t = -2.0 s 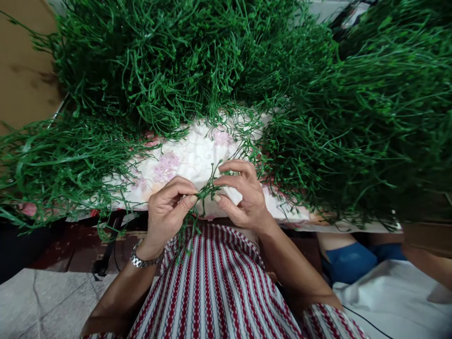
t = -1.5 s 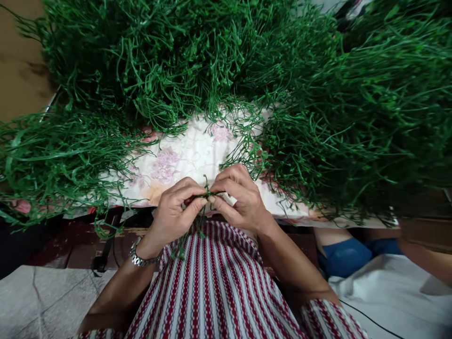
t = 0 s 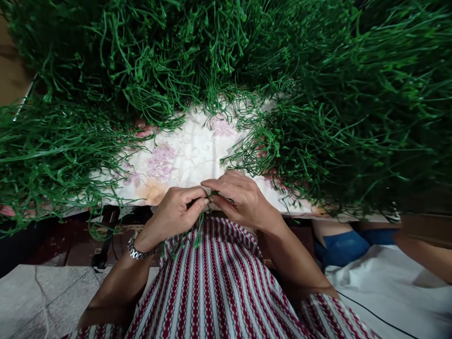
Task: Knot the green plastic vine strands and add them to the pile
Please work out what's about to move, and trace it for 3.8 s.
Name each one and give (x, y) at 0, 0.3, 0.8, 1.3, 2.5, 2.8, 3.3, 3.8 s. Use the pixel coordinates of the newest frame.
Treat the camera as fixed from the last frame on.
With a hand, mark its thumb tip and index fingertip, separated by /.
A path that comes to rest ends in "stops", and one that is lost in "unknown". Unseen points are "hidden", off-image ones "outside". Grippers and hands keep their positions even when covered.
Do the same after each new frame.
bunch of green plastic vine strands: (203, 209) (203, 213) (189, 260) (197, 210) (199, 214) (203, 207) (202, 208) (185, 234)
left hand: (205, 199)/(205, 207) (206, 202)/(205, 213) (185, 246)/(176, 264) (206, 193)/(208, 195) (206, 208)/(198, 214) (204, 197)/(202, 203) (205, 196)/(204, 204) (181, 229)/(182, 250)
right hand: (214, 195)/(203, 186) (214, 206)/(213, 204) (223, 258)/(231, 267) (207, 206)/(208, 188) (211, 208)/(207, 209) (211, 198)/(208, 201) (204, 203)/(210, 199) (231, 243)/(242, 249)

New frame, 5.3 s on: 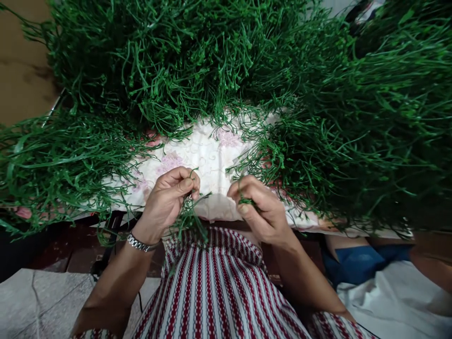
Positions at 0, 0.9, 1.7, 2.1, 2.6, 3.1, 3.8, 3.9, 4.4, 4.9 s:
bunch of green plastic vine strands: (189, 215) (195, 209) (196, 216) (201, 203) (198, 206) (203, 208) (206, 245) (209, 254) (207, 268) (160, 243)
left hand: (194, 180)/(188, 186) (203, 181)/(203, 180) (204, 206)/(200, 203) (197, 204)/(194, 209) (198, 205)/(197, 209) (199, 206)/(203, 210) (193, 232)/(197, 249) (190, 242)/(193, 262) (190, 250)/(191, 273) (165, 232)/(176, 243)
right hand: (234, 207)/(237, 214) (199, 208)/(195, 199) (202, 212)/(202, 208) (205, 205)/(203, 202) (203, 209)/(202, 204) (206, 205)/(205, 207) (215, 239)/(229, 247) (218, 250)/(232, 260) (223, 262)/(240, 272) (249, 245)/(261, 260)

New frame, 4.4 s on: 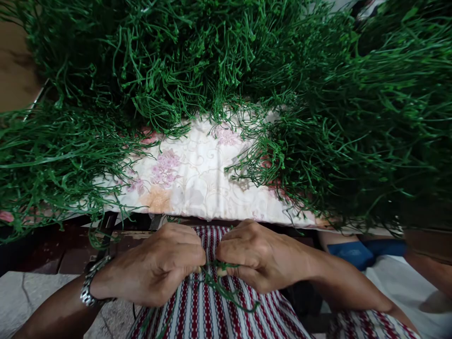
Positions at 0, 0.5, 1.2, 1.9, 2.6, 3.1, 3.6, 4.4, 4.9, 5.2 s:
bunch of green plastic vine strands: (208, 273) (158, 248) (196, 192) (199, 204) (200, 207) (203, 204) (203, 204) (189, 205) (192, 207) (194, 206)
small clump of green plastic sprigs: hidden (277, 253) (234, 207) (214, 204) (216, 202) (217, 201) (228, 205) (249, 212) (224, 198) (214, 200)
left hand: (190, 255)/(191, 278) (163, 236)/(175, 248) (196, 186)/(196, 190) (204, 192)/(196, 194) (207, 189)/(203, 189) (204, 192)/(202, 194) (203, 191)/(202, 195) (195, 175)/(192, 175) (194, 182)/(196, 188) (198, 173)/(198, 174)
right hand: (224, 266)/(242, 277) (251, 250)/(264, 266) (230, 209)/(221, 206) (204, 204)/(202, 192) (209, 203)/(204, 197) (208, 206)/(206, 197) (210, 207)/(208, 209) (235, 211)/(233, 214) (217, 199)/(202, 187) (203, 202)/(195, 196)

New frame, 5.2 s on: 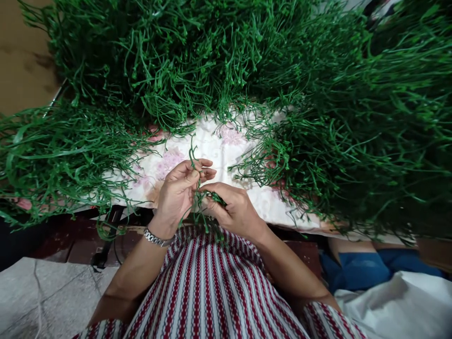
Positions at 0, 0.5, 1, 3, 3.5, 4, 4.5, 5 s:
bunch of green plastic vine strands: (197, 202) (206, 197) (210, 198) (188, 202) (193, 202) (203, 186) (208, 191) (199, 194)
small clump of green plastic sprigs: (216, 198) (228, 197) (226, 198) hidden hidden hidden hidden hidden
left hand: (202, 171)/(202, 172) (211, 174)/(208, 178) (205, 185)/(208, 186) (192, 173)/(185, 169) (199, 173)/(191, 169) (218, 159)/(214, 152) (200, 194)/(202, 196) (193, 191)/(195, 190)
right hand: (205, 198)/(198, 193) (213, 198)/(215, 201) (223, 195)/(224, 200) outside unknown

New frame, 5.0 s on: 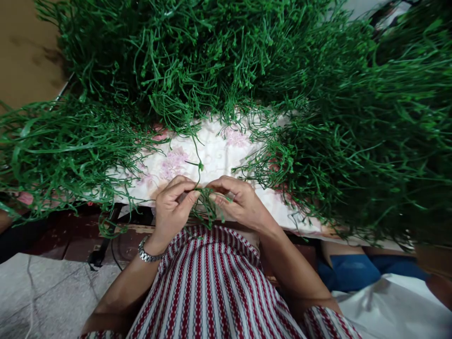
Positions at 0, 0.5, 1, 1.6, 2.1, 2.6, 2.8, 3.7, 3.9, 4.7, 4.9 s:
bunch of green plastic vine strands: (204, 195) (209, 198) (206, 208) (215, 252) (206, 198) (207, 202) (210, 202) (205, 214) (205, 215) (206, 207) (206, 208)
left hand: (199, 192)/(201, 190) (206, 203)/(207, 203) (203, 209)/(203, 217) (194, 258)/(194, 276) (208, 195)/(207, 199) (211, 196)/(205, 198) (211, 198)/(207, 201) (206, 202)/(204, 209) (207, 200)/(203, 207) (209, 200)/(206, 203) (209, 201)/(207, 205)
right hand: (211, 196)/(206, 192) (214, 200)/(210, 195) (209, 211)/(206, 210) (227, 271)/(230, 274) (231, 188)/(224, 190) (212, 202)/(214, 206) (214, 205)/(213, 208) (215, 216)/(214, 224) (214, 216)/(215, 224) (204, 210)/(214, 217) (203, 208)/(217, 217)

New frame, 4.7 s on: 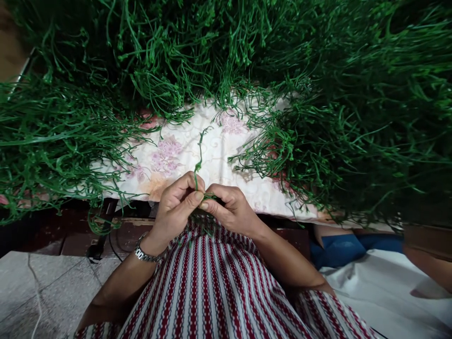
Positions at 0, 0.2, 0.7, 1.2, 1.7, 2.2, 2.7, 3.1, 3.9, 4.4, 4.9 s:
bunch of green plastic vine strands: (201, 200) (201, 200) (191, 211) (191, 217) (190, 222) (192, 207) (190, 201) (185, 198) (190, 194) (191, 193) (194, 194)
left hand: (204, 191)/(202, 195) (205, 193)/(202, 197) (198, 186)/(189, 192) (198, 193)/(191, 200) (192, 190)/(186, 200) (197, 183)/(194, 180) (196, 180)/(194, 181) (191, 175)/(188, 173) (197, 180)/(200, 178) (200, 192)/(206, 195) (206, 186)/(209, 191)
right hand: (200, 202)/(210, 209) (198, 200)/(213, 208) (196, 203)/(204, 211) (200, 215)/(205, 219) (205, 225)/(212, 228) (206, 188)/(205, 190) (200, 189)/(201, 195) (203, 186)/(199, 187) (198, 184)/(198, 180) (209, 189)/(206, 191) (212, 186)/(210, 188)

